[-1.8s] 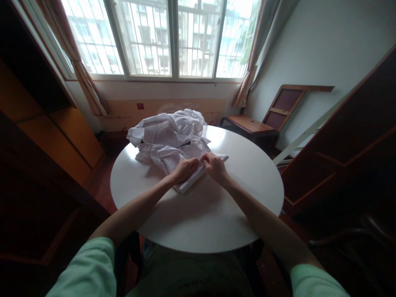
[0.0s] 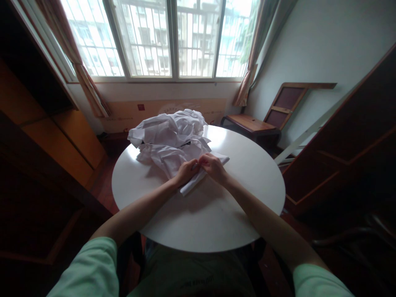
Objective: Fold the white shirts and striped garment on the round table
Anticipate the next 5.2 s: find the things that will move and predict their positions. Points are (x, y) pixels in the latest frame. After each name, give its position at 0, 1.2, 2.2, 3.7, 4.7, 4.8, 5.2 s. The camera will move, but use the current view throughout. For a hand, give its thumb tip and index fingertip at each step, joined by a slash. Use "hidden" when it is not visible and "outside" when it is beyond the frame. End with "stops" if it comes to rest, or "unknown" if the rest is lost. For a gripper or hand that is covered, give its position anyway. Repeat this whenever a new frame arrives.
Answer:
left hand: (199, 166)/(200, 167) (201, 168)/(202, 170) (201, 169)/(199, 170) (202, 167)/(203, 167) (189, 149)/(189, 149) (184, 144)/(184, 145) (183, 136)/(184, 142)
right hand: (201, 163)/(199, 165) (203, 165)/(201, 167) (201, 167)/(205, 168) (201, 160)/(207, 163) (218, 148)/(221, 152) (213, 151)/(216, 155) (194, 163)/(201, 157)

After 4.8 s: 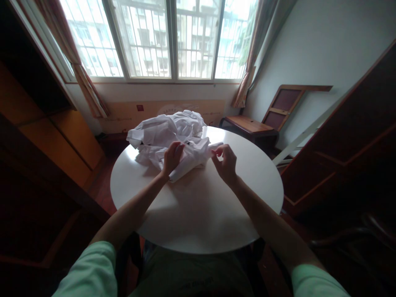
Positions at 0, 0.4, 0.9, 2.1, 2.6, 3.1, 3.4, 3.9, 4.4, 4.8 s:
white shirt: (190, 158) (190, 153) (192, 152) (192, 175) stops
left hand: (183, 145)/(183, 146) (182, 137)/(184, 143) (181, 136)/(182, 141) (197, 163)/(187, 163) (199, 164)/(192, 161) (199, 161)/(195, 163) (199, 162)/(193, 163) (199, 160)/(194, 161) (198, 162)/(194, 164) (199, 163)/(194, 164)
right hand: (212, 152)/(215, 156) (194, 163)/(200, 158) (214, 152)/(212, 151) (203, 163)/(198, 161) (203, 159)/(203, 162) (202, 159)/(201, 161) (203, 160)/(203, 162) (201, 159)/(201, 160) (201, 161)/(203, 163) (201, 161)/(204, 163)

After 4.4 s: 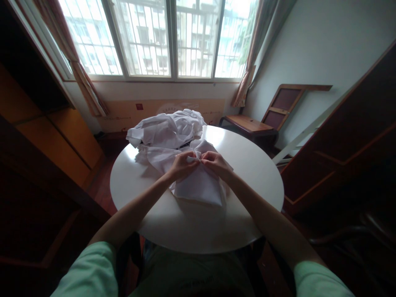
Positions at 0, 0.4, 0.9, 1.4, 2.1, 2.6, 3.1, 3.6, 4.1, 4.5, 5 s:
white shirt: (194, 175) (194, 175) (194, 175) (194, 175) (194, 175) (194, 175) (194, 175) (197, 176) (207, 180) (211, 180) (207, 182)
left hand: (199, 161)/(194, 163) (199, 162)/(194, 163) (200, 162)/(195, 164) (201, 163)/(197, 163) (200, 163)/(196, 164) (201, 163)/(198, 163) (200, 164)/(200, 163) (201, 164)/(201, 165) (207, 188)/(201, 191) (202, 169)/(196, 178) (175, 158)/(180, 154)
right hand: (202, 161)/(203, 162) (201, 161)/(204, 162) (202, 160)/(206, 162) (203, 159)/(207, 161) (201, 160)/(204, 161) (202, 159)/(205, 161) (203, 159)/(206, 160) (222, 146)/(223, 149) (254, 141)/(254, 142) (266, 144)/(271, 142) (207, 160)/(211, 150)

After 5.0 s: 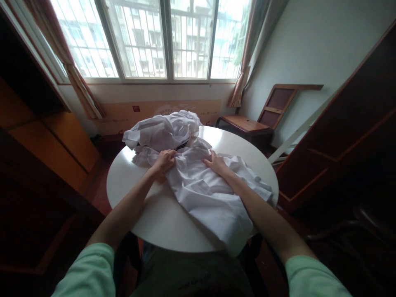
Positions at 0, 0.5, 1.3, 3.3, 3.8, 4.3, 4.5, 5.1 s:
white shirt: (204, 181) (202, 177) (200, 172) (194, 180) (172, 125) (168, 140) stops
left hand: (172, 159)/(177, 155) (160, 152)/(164, 152) (140, 141)/(146, 149) (154, 188)/(160, 171) (101, 72)/(98, 79) (145, 120)/(141, 114) (155, 124)/(155, 124) (183, 175)/(187, 176)
right hand: (204, 160)/(208, 150) (221, 148)/(217, 151) (241, 144)/(238, 149) unknown

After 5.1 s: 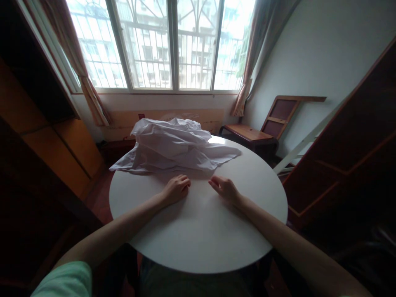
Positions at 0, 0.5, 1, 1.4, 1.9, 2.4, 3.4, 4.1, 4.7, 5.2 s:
left hand: (186, 184)/(190, 186) (195, 194)/(196, 177) unknown
right hand: (209, 179)/(211, 182) (200, 197)/(198, 175) unknown

